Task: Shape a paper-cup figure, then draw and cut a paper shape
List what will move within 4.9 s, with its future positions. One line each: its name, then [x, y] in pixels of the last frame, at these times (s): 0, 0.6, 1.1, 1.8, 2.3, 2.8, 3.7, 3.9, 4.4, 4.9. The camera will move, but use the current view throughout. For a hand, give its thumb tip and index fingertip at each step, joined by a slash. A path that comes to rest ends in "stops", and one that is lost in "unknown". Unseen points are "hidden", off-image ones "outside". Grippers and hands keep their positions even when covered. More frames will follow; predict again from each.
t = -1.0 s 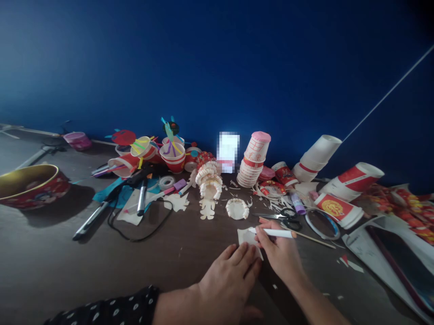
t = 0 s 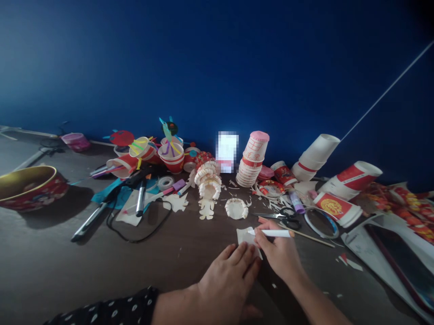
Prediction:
white marker with orange end: [272, 233] [273, 233] [275, 233] [279, 232] [282, 228] [284, 229] [277, 230] [276, 229] [276, 231] [277, 233]
right hand: [257, 228]/[256, 231] [259, 228]/[257, 230] [259, 227]/[258, 225] [263, 225]/[262, 230] [266, 223]/[264, 223] [269, 223]/[268, 226] [263, 224]/[261, 223] [262, 224]/[261, 223] [263, 226]/[263, 229] [265, 228]/[266, 233]

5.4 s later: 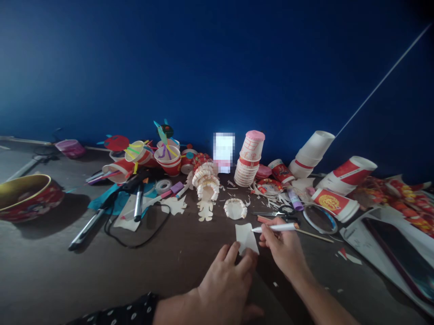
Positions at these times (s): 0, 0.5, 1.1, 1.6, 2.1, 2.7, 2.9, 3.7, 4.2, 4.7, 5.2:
white marker with orange end: [275, 228] [274, 228] [272, 229] [272, 232] [278, 242] [266, 236] [266, 237] [266, 238] [265, 238] [266, 242] [267, 244]
right hand: [261, 223]/[259, 222] [260, 224]/[260, 225] [260, 228]/[259, 230] [262, 230]/[261, 232] [268, 235]/[266, 235] [259, 233]/[258, 234] [258, 234]/[257, 232] [257, 235]/[259, 240] [257, 236]/[257, 241] [257, 238]/[259, 246] [258, 240]/[261, 248]

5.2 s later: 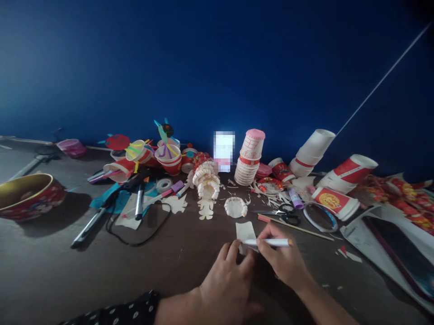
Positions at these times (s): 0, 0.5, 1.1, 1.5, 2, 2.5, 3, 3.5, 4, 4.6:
white marker with orange end: [268, 242] [269, 236] [267, 236] [267, 237] [269, 239] [271, 242] [272, 244] [286, 234] [278, 236] [276, 238]
right hand: [258, 238]/[262, 246] [261, 230]/[260, 234] [260, 231]/[258, 236] [259, 231]/[259, 237] [261, 234]/[262, 242] [263, 236]/[265, 247] [262, 239]/[266, 250] [274, 226]/[270, 226] [264, 231]/[265, 237] [263, 234]/[264, 241]

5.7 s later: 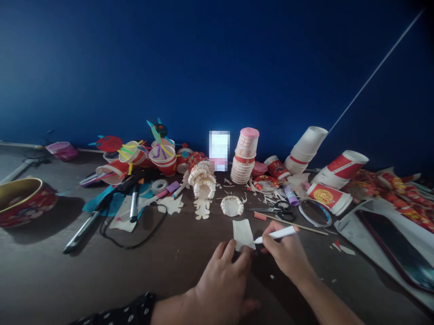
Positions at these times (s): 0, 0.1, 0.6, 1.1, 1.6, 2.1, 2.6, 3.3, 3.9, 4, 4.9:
white marker with orange end: [276, 235] [276, 235] [279, 237] [268, 238] [266, 239] [264, 241] [263, 244] [277, 235] [279, 235] [275, 235] [265, 236]
left hand: [263, 308]/[254, 256] [263, 308]/[254, 255] [264, 307]/[254, 257] [263, 304]/[251, 262] [263, 304]/[251, 262] [263, 306]/[253, 264] [265, 305]/[258, 262] [263, 305]/[254, 271] [264, 305]/[254, 266] stops
right hand: [264, 235]/[266, 241] [264, 235]/[267, 241] [264, 231]/[264, 235] [257, 237]/[259, 243] [256, 237]/[257, 243] [254, 240]/[256, 247] [252, 243]/[254, 249] [266, 231]/[265, 238] [265, 229]/[264, 232] [261, 232]/[262, 237] [254, 235]/[256, 242]

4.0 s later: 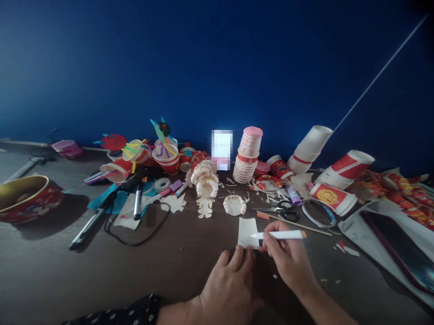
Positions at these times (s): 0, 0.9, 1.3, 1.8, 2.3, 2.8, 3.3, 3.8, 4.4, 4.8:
white marker with orange end: [278, 235] [268, 236] [270, 235] [272, 234] [278, 232] [279, 230] [274, 233] stops

